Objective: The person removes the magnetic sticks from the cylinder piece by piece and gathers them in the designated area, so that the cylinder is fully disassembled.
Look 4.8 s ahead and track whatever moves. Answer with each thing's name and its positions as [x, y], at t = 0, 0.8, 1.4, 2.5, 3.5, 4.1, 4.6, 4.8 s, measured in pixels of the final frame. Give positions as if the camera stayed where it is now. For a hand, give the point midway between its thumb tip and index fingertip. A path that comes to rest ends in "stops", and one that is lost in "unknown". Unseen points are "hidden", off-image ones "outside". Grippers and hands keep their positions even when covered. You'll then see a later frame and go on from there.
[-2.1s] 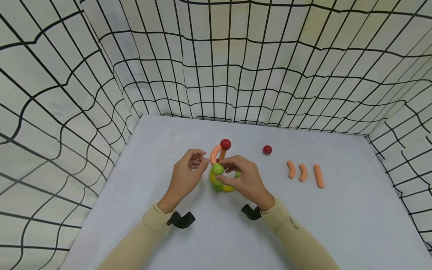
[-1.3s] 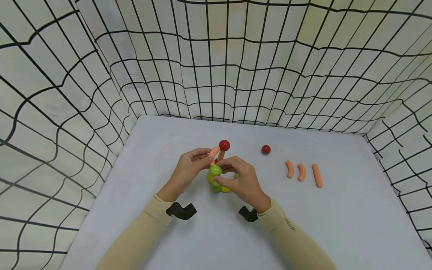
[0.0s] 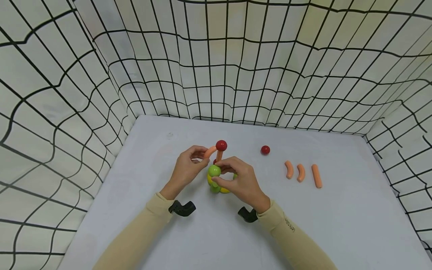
green magnetic ball: [215, 172] [214, 171] [216, 171] [215, 171] [215, 170] [220, 162] [230, 158] [236, 157]
left hand: [201, 155] [196, 157] [202, 177] [209, 177] stops
right hand: [206, 173] [206, 172] [207, 172] [206, 172] [207, 170] [212, 163] [222, 159] [228, 158]

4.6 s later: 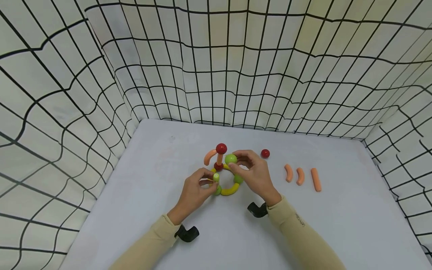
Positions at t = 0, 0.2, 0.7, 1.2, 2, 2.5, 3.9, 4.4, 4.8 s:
green magnetic ball: [231, 160] [237, 159] [257, 154] [272, 150] stops
right hand: [223, 161] [228, 160] [248, 155] [264, 151] [264, 153] [263, 154] [264, 149] [250, 156] [228, 170]

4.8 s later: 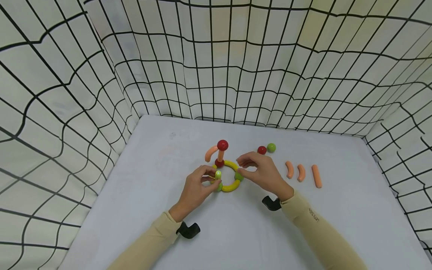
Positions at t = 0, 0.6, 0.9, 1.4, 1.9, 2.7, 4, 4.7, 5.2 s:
straight lime green stick: [218, 177] [219, 176] [219, 175] [219, 175] [219, 176] [220, 174] [244, 164] [270, 164] [293, 160]
left hand: [211, 177] [211, 177] [210, 179] [208, 183] stops
right hand: [229, 167] [210, 175] [211, 174] [211, 174] [210, 176] [212, 175] [236, 162] [261, 160] [285, 156]

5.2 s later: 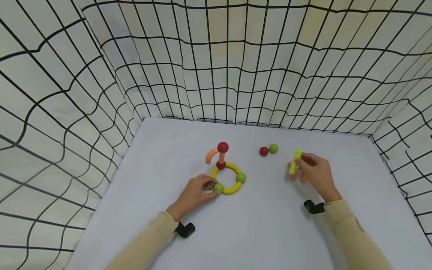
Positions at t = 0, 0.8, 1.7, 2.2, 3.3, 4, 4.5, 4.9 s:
straight lime green stick: [295, 161] [321, 164] [328, 176] stops
left hand: [210, 188] [211, 188] [210, 188] [210, 188] [210, 188] [199, 175] [195, 159] [199, 156]
right hand: [287, 157] [313, 159] [319, 170] [317, 172] [309, 160] [273, 156] [245, 151] [225, 148]

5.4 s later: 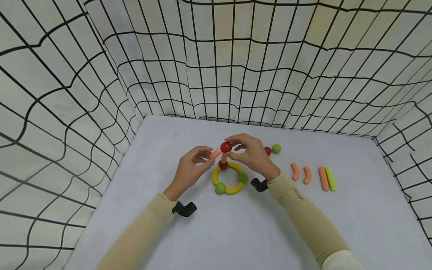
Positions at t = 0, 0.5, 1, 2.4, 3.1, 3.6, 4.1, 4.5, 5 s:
curved orange stick: [215, 154] [215, 154] [213, 156] [185, 166] stops
left hand: [206, 156] [208, 157] [205, 157] [178, 163] [173, 160] [196, 154] [215, 152] [219, 152] [218, 154]

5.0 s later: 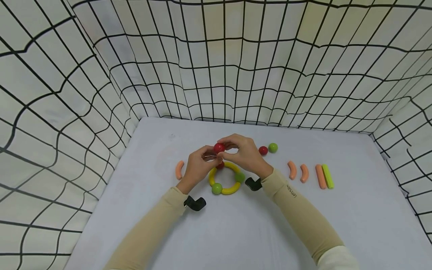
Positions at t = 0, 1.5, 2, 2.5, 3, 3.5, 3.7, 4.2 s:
red magnetic ball: hidden [219, 149] [224, 135] [243, 135] [262, 134] [276, 139] [280, 142] [283, 146]

